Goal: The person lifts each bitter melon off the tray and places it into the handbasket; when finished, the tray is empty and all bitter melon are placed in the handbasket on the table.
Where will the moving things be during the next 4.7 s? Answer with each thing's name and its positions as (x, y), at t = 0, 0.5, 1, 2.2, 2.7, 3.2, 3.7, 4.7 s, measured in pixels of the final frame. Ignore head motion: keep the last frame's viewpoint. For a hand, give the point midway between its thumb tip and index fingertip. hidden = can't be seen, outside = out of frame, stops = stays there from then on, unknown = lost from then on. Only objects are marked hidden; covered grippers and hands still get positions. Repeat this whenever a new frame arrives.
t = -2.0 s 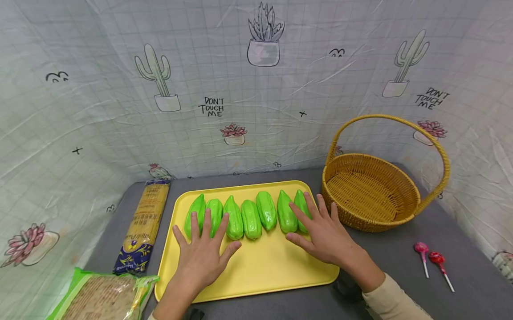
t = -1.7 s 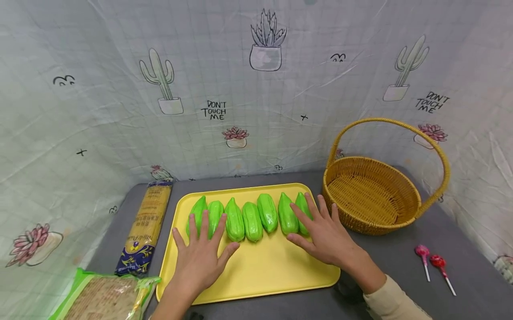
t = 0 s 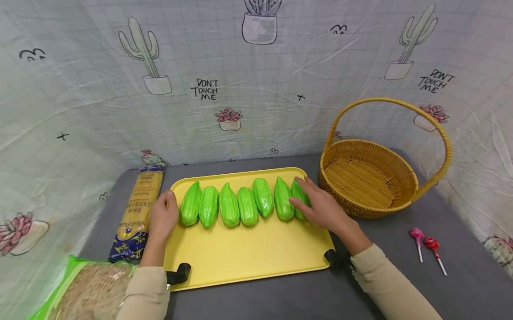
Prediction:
green bitter melon: (300, 199) (300, 198) (300, 198) (300, 198) (300, 197) (301, 195) (308, 184) (350, 170)
left hand: (170, 194) (166, 201) (165, 196) (162, 202) stops
right hand: (292, 189) (292, 189) (292, 192) (293, 192) (293, 191) (293, 190) (300, 182) (347, 162)

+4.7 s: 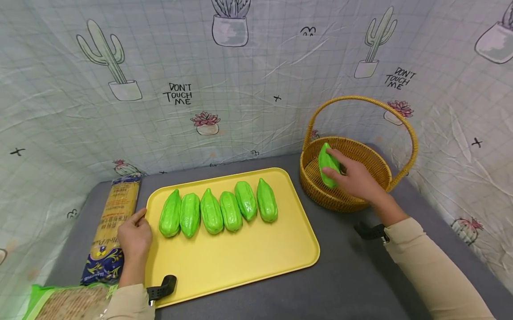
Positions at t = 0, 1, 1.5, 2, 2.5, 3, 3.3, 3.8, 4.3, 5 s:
green bitter melon: (329, 166) (343, 165) (344, 168) (346, 167) stops
right hand: (325, 159) (337, 157) (338, 160) (340, 159) (340, 160) (343, 160) (344, 159) (345, 156) (322, 157) (279, 178)

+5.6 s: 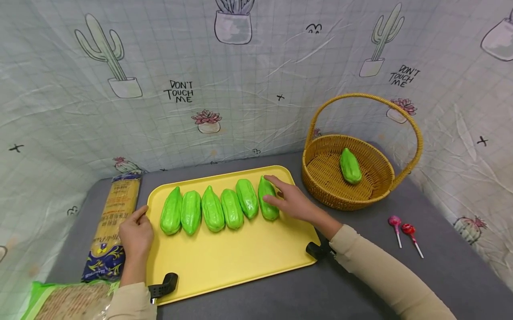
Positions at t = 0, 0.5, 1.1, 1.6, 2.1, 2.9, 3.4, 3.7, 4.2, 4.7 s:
green bitter melon: (269, 199) (268, 199) (268, 199) (268, 199) (268, 199) (269, 199) (269, 197) (271, 195) (279, 189) (296, 179)

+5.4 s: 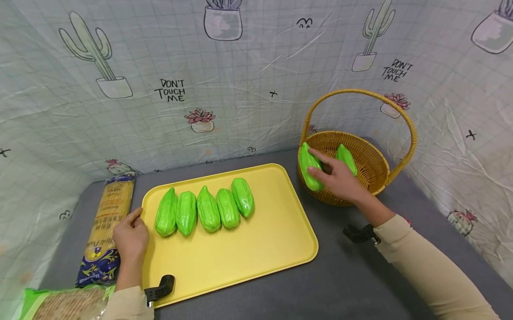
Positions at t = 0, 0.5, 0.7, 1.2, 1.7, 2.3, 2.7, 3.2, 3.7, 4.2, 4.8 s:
green bitter melon: (310, 167) (321, 161) (322, 161) (328, 164) (330, 165) (331, 164) (335, 165) stops
right hand: (308, 159) (319, 153) (319, 153) (323, 155) (323, 157) (326, 156) (329, 157) (331, 156) (331, 156) (331, 157) (336, 156)

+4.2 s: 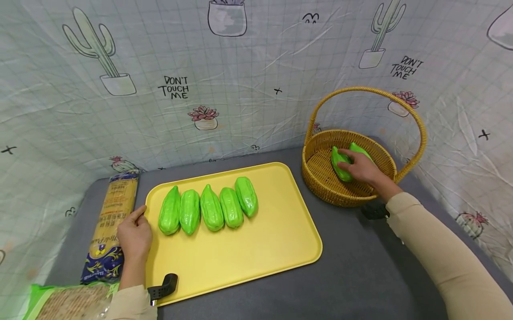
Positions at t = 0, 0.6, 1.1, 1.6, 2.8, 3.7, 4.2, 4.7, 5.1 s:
right hand: (337, 156) (342, 155) (342, 154) (324, 152) (252, 184) (241, 190) (239, 192) (239, 194) unknown

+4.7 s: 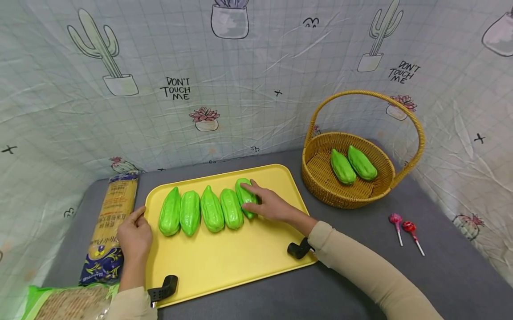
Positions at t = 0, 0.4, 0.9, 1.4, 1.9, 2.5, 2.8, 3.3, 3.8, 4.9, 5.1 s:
green bitter melon: (246, 197) hidden hidden hidden (263, 185) (287, 173) (298, 170) (309, 165) (319, 163) (325, 168) hidden

